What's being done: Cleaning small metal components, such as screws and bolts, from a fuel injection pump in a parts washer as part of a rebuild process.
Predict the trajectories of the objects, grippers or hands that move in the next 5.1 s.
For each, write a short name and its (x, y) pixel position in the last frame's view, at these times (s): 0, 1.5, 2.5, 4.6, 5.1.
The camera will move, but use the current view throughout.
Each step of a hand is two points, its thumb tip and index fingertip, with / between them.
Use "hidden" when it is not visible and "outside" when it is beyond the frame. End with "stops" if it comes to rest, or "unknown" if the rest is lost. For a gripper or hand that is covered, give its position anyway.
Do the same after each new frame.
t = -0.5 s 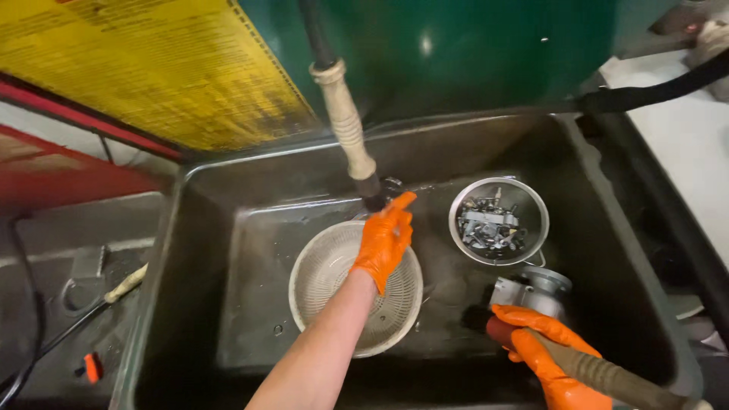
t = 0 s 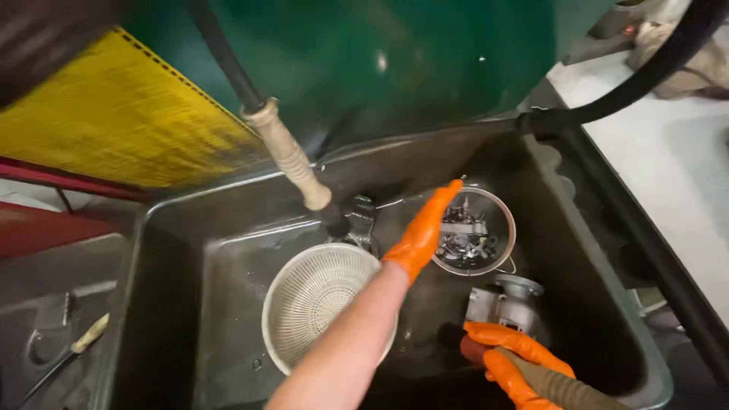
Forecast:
white plastic colander: (328, 310) (328, 310) (271, 302) (298, 322) (298, 322)
wooden-handled brush with red collar: (533, 375) (541, 381) (520, 372) (339, 357) (339, 357)
left hand: (446, 194)/(455, 182) (448, 233)/(456, 219) (200, 292)/(209, 286) unknown
right hand: (493, 352)/(473, 334) (489, 355)/(475, 332) (476, 356)/(461, 335) (438, 253)/(433, 237) (486, 224)/(501, 197)

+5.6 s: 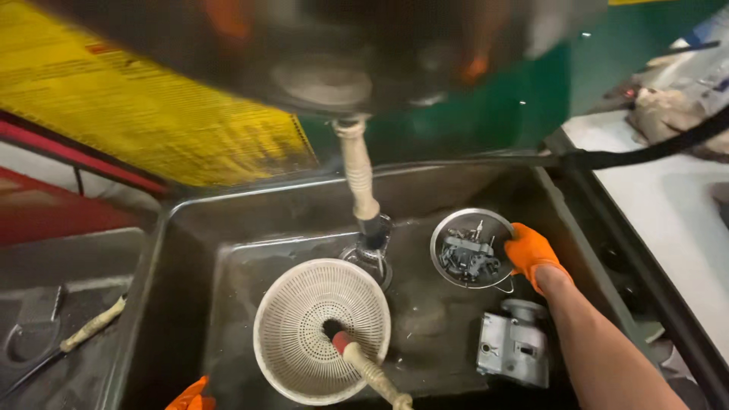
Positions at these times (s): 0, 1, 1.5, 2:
metal mesh strainer of small parts: (473, 248) (394, 264) (371, 270) (390, 254)
left hand: (207, 392)/(209, 371) outside/(197, 393) outside/(197, 397) outside/(198, 394)
right hand: (511, 247)/(497, 238) (429, 270)/(420, 254) (412, 281)/(401, 264) (425, 272)/(419, 258)

